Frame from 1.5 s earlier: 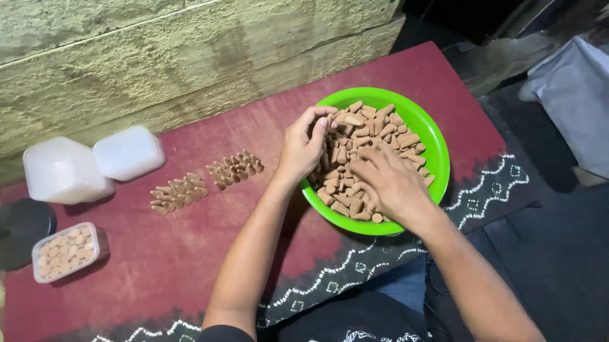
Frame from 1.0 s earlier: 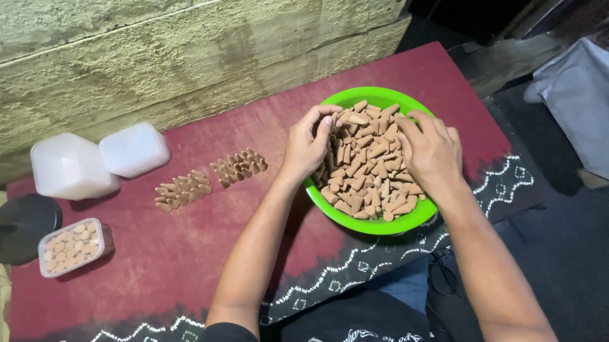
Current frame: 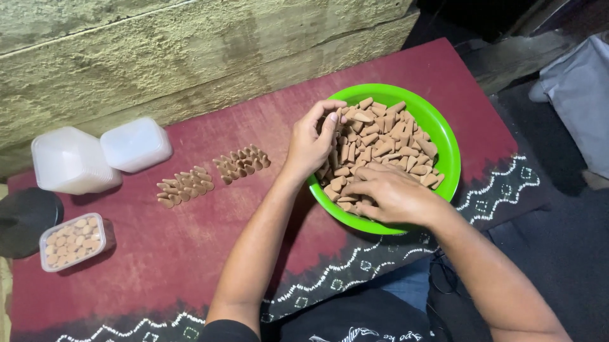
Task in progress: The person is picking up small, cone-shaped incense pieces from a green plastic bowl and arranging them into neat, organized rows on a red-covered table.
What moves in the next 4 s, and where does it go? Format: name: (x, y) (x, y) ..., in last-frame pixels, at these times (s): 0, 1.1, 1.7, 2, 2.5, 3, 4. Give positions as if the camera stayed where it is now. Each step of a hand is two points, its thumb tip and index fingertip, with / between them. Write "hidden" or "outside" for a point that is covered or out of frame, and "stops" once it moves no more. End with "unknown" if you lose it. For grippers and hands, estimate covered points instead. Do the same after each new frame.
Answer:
tan incense cone: (346, 116) (349, 127) (350, 130) stops
left hand: (332, 114)/(344, 105) (347, 117)/(353, 107) (349, 120)/(357, 109) (350, 120)/(358, 108) (350, 121)/(358, 109) (351, 121)/(359, 109) (357, 123)/(360, 112)
right hand: (359, 207)/(351, 197) (367, 122)/(363, 111) (360, 128)/(356, 115) stops

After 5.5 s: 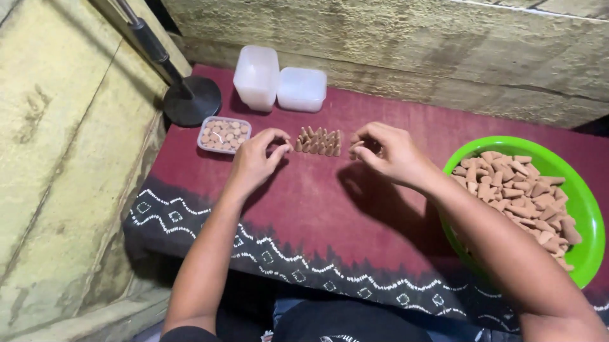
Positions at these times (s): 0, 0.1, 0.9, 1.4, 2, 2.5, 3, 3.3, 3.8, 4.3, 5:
tan incense cone: (355, 147) (334, 144) (306, 149) (305, 147) (306, 146) (306, 145) (302, 152) stops
left hand: (288, 148)/(289, 141) (288, 146)/(289, 140) (294, 151)/(292, 147) (296, 152)/(292, 146) (304, 155)/(301, 142) (303, 154)/(299, 142) (277, 143)/(287, 145) (277, 142)/(287, 144) (278, 142)/(288, 144) (282, 136)/(289, 134) (285, 149)/(277, 161)
right hand: (357, 148)/(355, 142) (336, 146)/(332, 139) (314, 151)/(314, 146) (312, 150)/(311, 146) (314, 144)/(312, 138) (314, 139)/(312, 133) (305, 150)/(310, 149) (304, 147)/(311, 147) (303, 149)/(309, 146) (312, 145)/(318, 141) (377, 194)/(383, 190)

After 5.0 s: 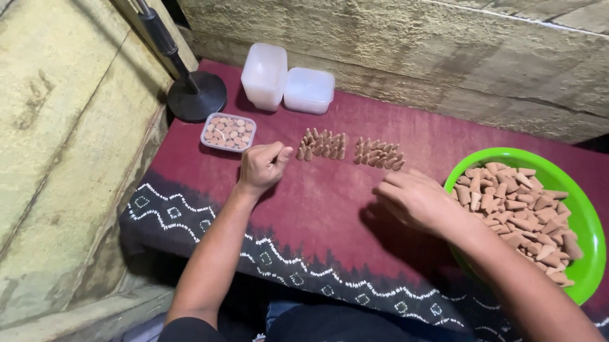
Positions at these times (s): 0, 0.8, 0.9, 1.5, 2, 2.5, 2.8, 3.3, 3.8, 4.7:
left hand: (290, 151)/(281, 163) (460, 209)/(475, 201) (455, 196)/(478, 177) (454, 194)/(477, 174) (459, 195)/(469, 179) (452, 195)/(473, 176) (454, 196)/(476, 177) (453, 196)/(478, 178) (449, 197)/(474, 178) (447, 197)/(472, 177)
right hand: (381, 200)/(387, 197) (517, 220)/(514, 211) (527, 208)/(531, 196) (466, 224)/(471, 209) (575, 245)/(585, 221) (481, 233)/(504, 202) (460, 237)/(462, 201) (532, 202)/(542, 183) (499, 207)/(531, 181) (521, 249)/(505, 237)

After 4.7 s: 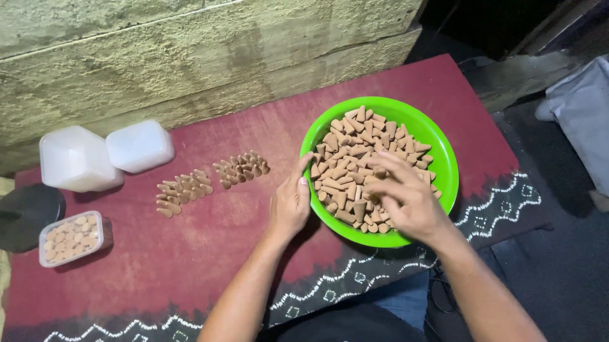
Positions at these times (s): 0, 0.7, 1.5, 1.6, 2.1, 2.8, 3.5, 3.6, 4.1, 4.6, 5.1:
left hand: (301, 182)/(312, 152) (303, 182)/(312, 153) (393, 231)/(401, 196) (394, 221)/(398, 190) (387, 160)/(384, 155) (394, 146)/(403, 135) (372, 171)/(360, 138) (375, 179)/(367, 142) (363, 161)/(370, 149) (363, 165)/(362, 165) (363, 168)/(364, 164)
right hand: (384, 191)/(363, 189) (413, 134)/(415, 127) (427, 142)/(418, 138) stops

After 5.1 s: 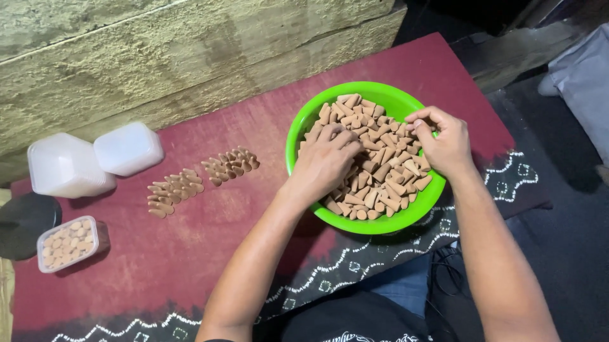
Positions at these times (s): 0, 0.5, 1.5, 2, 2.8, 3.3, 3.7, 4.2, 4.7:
left hand: (351, 157)/(352, 153) (353, 158)/(348, 152) (328, 135)/(331, 121) (321, 130)/(326, 114) (326, 135)/(332, 120) (326, 135)/(331, 120) (325, 134)/(330, 119) stops
right hand: (419, 124)/(408, 118) (419, 123)/(408, 119) (358, 175)/(342, 146) (364, 165)/(351, 161) (379, 161)/(372, 149) (365, 189)/(362, 187) (383, 162)/(380, 155) (347, 167)/(343, 150) (349, 167)/(351, 158)

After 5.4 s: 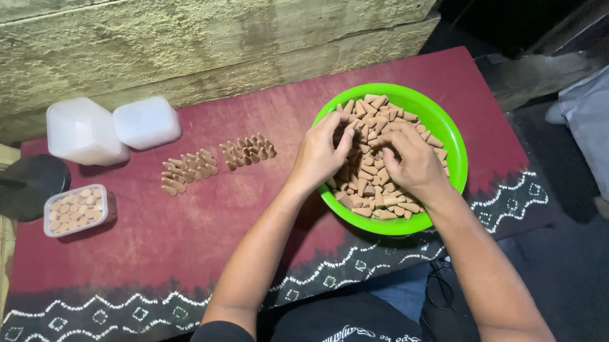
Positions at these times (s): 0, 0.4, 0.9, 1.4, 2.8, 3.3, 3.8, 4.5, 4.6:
tan incense cone: (350, 126) (355, 131) (357, 130) (360, 134) (349, 122) stops
tan incense cone: (377, 142) (384, 135) (369, 131) (368, 135) hidden hidden hidden hidden hidden
right hand: (383, 148)/(378, 141) (387, 140)/(386, 128) (377, 135)/(377, 128) (374, 139)/(376, 133) (369, 106)/(375, 107) (366, 117)/(369, 109) (371, 119)/(369, 111) (381, 113)/(380, 108) (380, 109)/(368, 96)

